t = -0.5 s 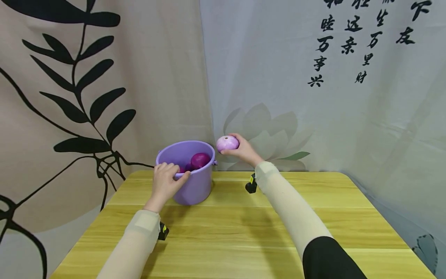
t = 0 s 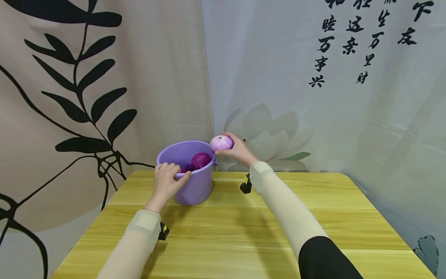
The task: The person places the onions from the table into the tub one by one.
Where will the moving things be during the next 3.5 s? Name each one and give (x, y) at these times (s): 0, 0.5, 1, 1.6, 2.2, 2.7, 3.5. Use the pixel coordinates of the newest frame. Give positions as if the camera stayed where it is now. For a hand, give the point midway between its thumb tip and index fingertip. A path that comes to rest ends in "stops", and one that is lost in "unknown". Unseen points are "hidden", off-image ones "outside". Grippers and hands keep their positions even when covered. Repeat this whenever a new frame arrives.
light purple onion: (221, 144) (212, 145) (204, 150) (197, 154) (194, 158) (188, 162) (189, 162)
right hand: (215, 144) (205, 144) (198, 149) (191, 154) (190, 155) (189, 156) (202, 150)

